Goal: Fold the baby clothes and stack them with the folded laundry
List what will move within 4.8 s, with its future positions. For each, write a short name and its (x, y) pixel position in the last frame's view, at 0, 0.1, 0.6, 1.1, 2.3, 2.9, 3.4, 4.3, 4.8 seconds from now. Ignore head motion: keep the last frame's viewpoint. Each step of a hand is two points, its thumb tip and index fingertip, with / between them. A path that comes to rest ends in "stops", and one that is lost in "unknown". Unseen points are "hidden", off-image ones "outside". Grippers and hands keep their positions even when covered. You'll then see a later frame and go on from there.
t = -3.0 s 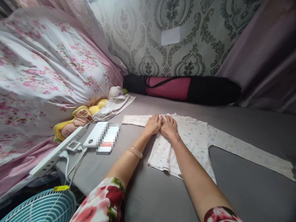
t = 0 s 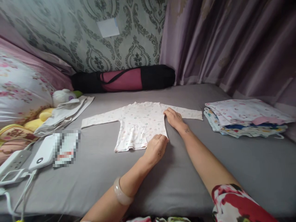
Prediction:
left hand: (167, 140)/(166, 144) (168, 141)/(167, 145) (173, 147)/(172, 149) (176, 154)/(173, 155) (119, 142)/(117, 147) (113, 143)/(116, 140) (116, 125)/(116, 129) (119, 120)/(119, 120) (119, 120)/(119, 120)
right hand: (168, 114)/(163, 114) (168, 114)/(163, 114) (152, 123)/(149, 117) (151, 127)/(150, 118) (139, 130)/(138, 123) (136, 144)/(133, 132) (133, 168)/(127, 163) (123, 127)/(125, 118) (109, 156)/(108, 144)

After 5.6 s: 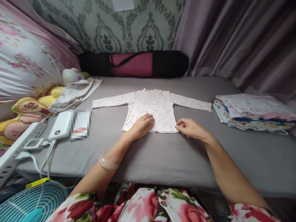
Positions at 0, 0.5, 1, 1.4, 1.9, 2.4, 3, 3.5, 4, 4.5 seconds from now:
left hand: (154, 124)/(156, 121) (154, 126)/(156, 120) (151, 129)/(156, 129) (150, 124)/(155, 121) (153, 128)/(147, 115) (153, 129)/(147, 116) (147, 123)/(142, 114) (148, 124)/(141, 114) (151, 128)/(141, 114) (150, 127)/(141, 113)
right hand: (175, 127)/(177, 127) (171, 122)/(180, 130) (172, 127)/(181, 133) (170, 119)/(171, 121) (153, 111)/(155, 103) (156, 95)/(161, 91) (155, 107)/(157, 100) (157, 129)/(152, 120) (141, 104)/(141, 98) (140, 95)/(142, 91)

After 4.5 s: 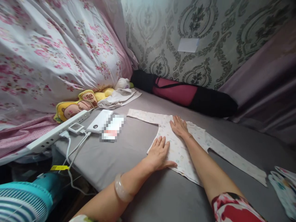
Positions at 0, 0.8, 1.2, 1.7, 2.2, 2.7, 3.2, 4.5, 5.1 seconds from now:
white patterned long-sleeved baby shirt: (179, 145) (181, 144) (182, 145) (180, 144) (180, 144) (179, 142) (180, 144) (181, 147) (185, 148)
left hand: (177, 164)/(169, 142) (170, 149)/(168, 140) (173, 156)/(167, 140) (171, 156)/(167, 141) (171, 157)/(166, 142) (171, 157)/(166, 141) (171, 156)/(166, 141) (204, 144)/(204, 135) (210, 150)/(206, 135)
right hand: (171, 121)/(173, 117) (167, 159)/(169, 145) (187, 176)/(189, 160) (223, 217)/(210, 189) (257, 171)/(248, 165) (255, 172)/(252, 167) (250, 164)/(249, 160) (272, 146)/(272, 142) (252, 127)/(251, 127)

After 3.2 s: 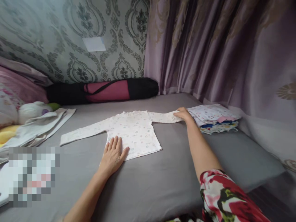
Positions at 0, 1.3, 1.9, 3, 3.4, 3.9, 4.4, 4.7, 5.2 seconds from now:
left hand: (127, 148)/(120, 139) (150, 120)/(148, 114) (153, 122)/(150, 113) (126, 113)/(125, 115) (125, 115)/(126, 111) (118, 119)/(116, 114) (116, 119)/(116, 113) (115, 121)/(116, 114) (118, 120)/(120, 116)
right hand: (175, 115)/(174, 113) (172, 99)/(173, 97) (159, 94)/(160, 94) (140, 105)/(138, 107) (155, 101)/(153, 104) (149, 110)/(147, 110) (140, 117)/(144, 111) stops

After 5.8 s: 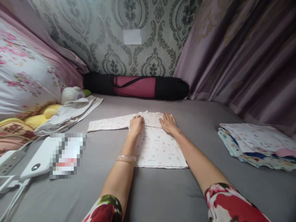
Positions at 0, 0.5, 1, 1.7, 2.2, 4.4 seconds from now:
left hand: (143, 122)/(145, 122) (140, 121)/(142, 119) (136, 119)/(136, 116) (133, 118)/(132, 116) (130, 118)/(130, 116) (100, 114)/(100, 113)
right hand: (160, 119)/(164, 114) (161, 118)/(164, 113) (155, 118)/(159, 112) (150, 120)/(153, 113) (147, 119)/(150, 114) (129, 124)/(132, 115)

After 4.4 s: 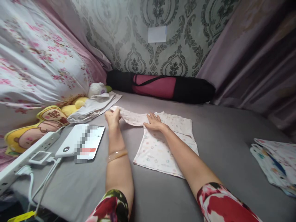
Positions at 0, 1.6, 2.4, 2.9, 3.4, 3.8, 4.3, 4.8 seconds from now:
left hand: (119, 110)/(119, 109) (148, 118)/(151, 112) (151, 122)/(152, 115) (167, 122)/(164, 116) (167, 124)/(164, 117) (163, 121)/(157, 115) (161, 120)/(155, 115) (158, 120)/(152, 115)
right hand: (144, 123)/(147, 115) (178, 120)/(175, 117) (188, 126)/(184, 119) (170, 124)/(169, 117) (169, 126)/(168, 119) (173, 124)/(176, 117) (174, 123)/(177, 118) (181, 124)/(186, 120)

